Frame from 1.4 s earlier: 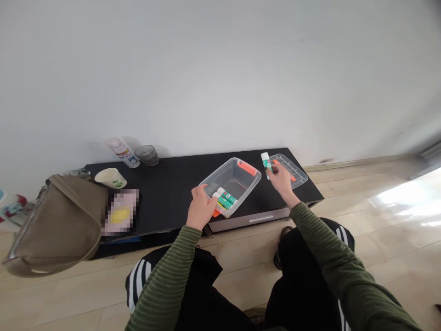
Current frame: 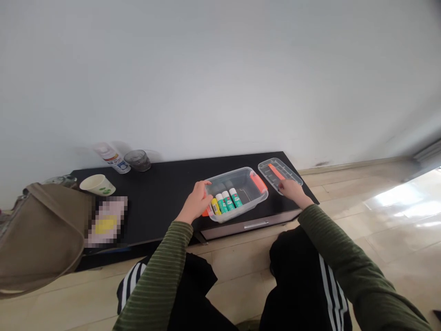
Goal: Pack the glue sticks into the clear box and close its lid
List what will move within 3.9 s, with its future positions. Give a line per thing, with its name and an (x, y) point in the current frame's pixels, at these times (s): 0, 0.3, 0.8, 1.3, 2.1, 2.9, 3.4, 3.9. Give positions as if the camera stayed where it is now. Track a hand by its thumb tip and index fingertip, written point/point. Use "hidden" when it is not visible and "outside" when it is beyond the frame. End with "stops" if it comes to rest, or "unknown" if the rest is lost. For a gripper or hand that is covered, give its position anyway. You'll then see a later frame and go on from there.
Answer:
clear lid with orange handle: (279, 174) (280, 174) (290, 149) (241, 184) (236, 187) stops
green glue stick: (236, 199) (239, 196) (246, 193) stops
white glue cap: (232, 191) (236, 189) (244, 186) hidden hidden hidden hidden hidden
left hand: (209, 196)/(211, 185) (208, 196)/(211, 184) (207, 185)/(202, 180) unknown
right hand: (281, 189)/(279, 189) (285, 193)/(281, 194) (308, 163)/(308, 165) (263, 165)/(262, 167) (250, 167)/(249, 167) (259, 177)/(259, 180) (258, 187)/(257, 179) (259, 185)/(259, 173)

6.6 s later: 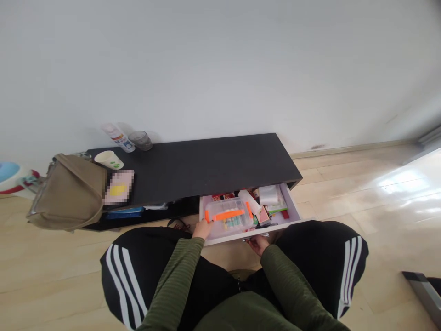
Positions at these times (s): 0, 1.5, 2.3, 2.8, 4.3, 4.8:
clear plastic box with orange latches: (229, 218) hidden hidden hidden (269, 202) (244, 173)
clear lid with orange handle: (229, 214) hidden hidden hidden (269, 197) (243, 167)
pale cabinet drawer: (254, 232) (243, 194) (243, 194) (245, 200) (237, 227) (243, 199)
yellow glue stick: hidden hidden hidden hidden (245, 209) (227, 178)
left hand: (215, 220)/(213, 222) (194, 220)/(207, 189) (166, 219)/(157, 212) (158, 220)/(154, 216) (220, 234)/(227, 234) (207, 174)/(211, 179)
right hand: (248, 237)/(251, 234) (281, 216)/(258, 189) (246, 201)/(247, 201) (242, 206)/(247, 206) (292, 193)/(290, 185) (264, 167)/(265, 165)

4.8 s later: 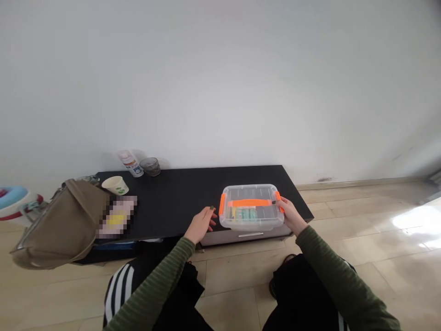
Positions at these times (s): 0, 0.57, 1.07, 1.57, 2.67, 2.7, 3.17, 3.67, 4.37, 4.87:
clear plastic box with orange latches: (252, 210) (237, 200) (237, 200) (238, 199) (223, 189) (223, 189) (218, 187) (218, 183) (212, 181) (212, 181)
clear lid with orange handle: (252, 203) (238, 196) (237, 195) (239, 195) (271, 183) stops
yellow glue stick: (234, 214) (220, 207) (220, 207) (222, 207) (217, 197) (216, 197) (211, 197) (207, 196) (202, 195) (202, 195)
green glue stick: (253, 214) (238, 204) (239, 202) (240, 202) (233, 188) (233, 188) (228, 185) (230, 194) (233, 211) (251, 204)
green glue stick: (246, 214) (232, 205) (232, 204) (234, 203) (228, 190) (228, 190) (224, 188) (227, 198) (233, 215) (250, 208)
green glue stick: (240, 214) (225, 207) (226, 207) (228, 207) (224, 194) (224, 194) (221, 192) (215, 194) (207, 192) (207, 192)
yellow glue cap: hidden hidden hidden hidden (215, 193) (215, 194) (209, 193) (205, 192) (200, 192) (200, 192)
white glue cap: hidden hidden hidden hidden (231, 183) (231, 183) (226, 181) (226, 192) (227, 209) (237, 198)
white glue cap: hidden hidden hidden hidden (222, 189) (221, 189) (218, 187) (213, 191) (206, 188) (206, 188)
left hand: (213, 208)/(216, 213) (214, 190)/(214, 190) (211, 190)/(213, 191) (212, 192)/(216, 192) (198, 189)/(200, 190) (198, 189)/(200, 190) (197, 191)/(196, 186) (216, 203)/(217, 203) (228, 210)/(230, 205) (234, 196)/(235, 201)
right hand: (274, 205)/(274, 202) (259, 188)/(265, 198) (264, 185)/(262, 187) unknown

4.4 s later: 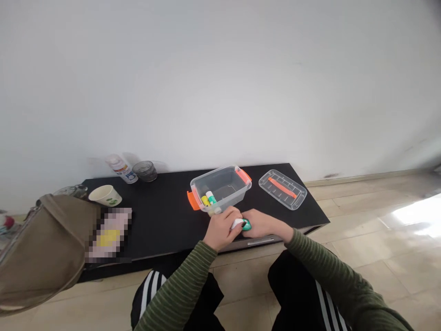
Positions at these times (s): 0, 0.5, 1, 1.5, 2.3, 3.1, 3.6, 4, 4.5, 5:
yellow glue stick: (205, 201) (205, 201) (205, 201) (205, 201) (205, 201) (218, 182) (251, 221) (259, 217) (271, 193) (266, 202)
green glue stick: (246, 223) (262, 212) (266, 197) stops
green glue stick: (245, 227) (262, 215) (264, 201) stops
green glue stick: (212, 200) (212, 200) (212, 200) (212, 200) (209, 196) (223, 175) (250, 214) (259, 209) (274, 190) (267, 195)
yellow glue cap: (204, 198) (204, 198) (204, 198) (204, 198) (204, 198) (212, 179) hidden hidden hidden hidden
white glue cap: (238, 222) (248, 207) (256, 210) (259, 209) (259, 209) (259, 209) (259, 209) (259, 209) (259, 209) (254, 215)
white glue cap: (209, 194) (209, 194) (209, 194) (209, 194) (208, 194) (218, 172) (244, 208) hidden hidden hidden
left hand: (241, 223)/(242, 217) (245, 204)/(246, 210) (258, 213)/(254, 207) (251, 213)/(253, 200) (242, 227)/(243, 225) (228, 205)/(230, 200) (248, 209)/(247, 210) (249, 201)/(249, 209) (246, 208)/(243, 203) (253, 212)/(245, 199)
right hand: (244, 233)/(239, 228) (267, 219)/(265, 215) (263, 206)/(270, 199) (269, 216)/(268, 198) (210, 202)/(215, 199) (222, 189)/(222, 173) (252, 228)/(251, 213) (264, 222)/(261, 207) (269, 200)/(272, 192) (268, 200)/(269, 192)

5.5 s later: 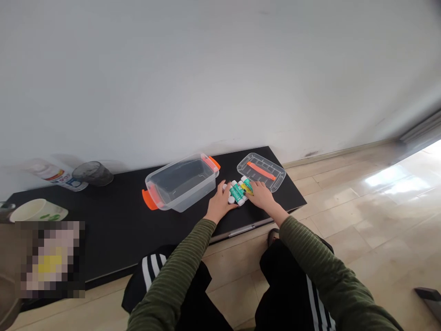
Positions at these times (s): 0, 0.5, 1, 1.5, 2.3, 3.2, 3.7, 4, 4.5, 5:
yellow glue cap: hidden (224, 204) (225, 195) stops
left hand: (236, 206)/(231, 183) (222, 206)/(220, 194) (222, 199)/(223, 194) (210, 199)/(209, 193) (225, 204)/(222, 203) (228, 230)/(225, 236) (210, 201)/(211, 235) (191, 198)/(204, 232) (195, 195)/(205, 225) (203, 193)/(212, 219)
right hand: (247, 194)/(249, 184) (249, 194)/(249, 184) (251, 193)/(251, 183) (245, 211)/(244, 210) (242, 209)/(241, 206) (245, 225)/(239, 226) (228, 223)/(233, 230) (244, 188)/(240, 218) (247, 180)/(244, 205) (247, 183)/(245, 205)

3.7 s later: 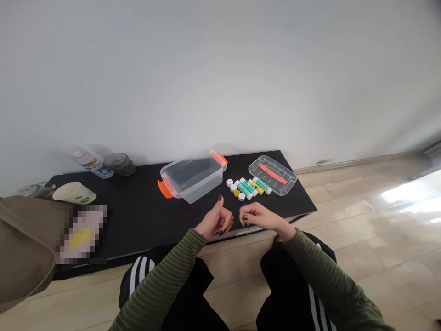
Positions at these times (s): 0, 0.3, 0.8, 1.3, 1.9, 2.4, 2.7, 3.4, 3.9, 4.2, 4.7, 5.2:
yellow glue stick: (257, 188) (257, 188) (257, 188) (257, 188) (256, 186) (254, 187) (258, 182) (243, 197) (243, 204) (239, 206) (226, 206) hidden
yellow glue cap: (236, 193) (236, 193) (236, 193) (236, 193) (236, 193) (232, 197) (229, 192) (229, 198) (229, 204) (226, 202) (222, 196) hidden
left hand: (223, 197)/(222, 229) (207, 193)/(216, 226) (209, 191)/(217, 220) (216, 189)/(223, 215) (233, 199)/(238, 190) (232, 199)/(233, 196) (230, 196)/(231, 192) (230, 202)/(236, 194) (231, 209)/(237, 202) (232, 207)/(234, 200) (225, 199)/(224, 198) (241, 203)/(239, 199)
right hand: (240, 219)/(243, 227) (257, 187)/(250, 216) (259, 181)/(255, 205) (258, 184)/(255, 205) (262, 190)/(259, 188) (258, 192)/(260, 192) (261, 189)/(262, 188) (250, 200)/(244, 195) (249, 209)/(243, 202) (242, 215)/(239, 211) (258, 188)/(255, 185) (262, 194)/(263, 189)

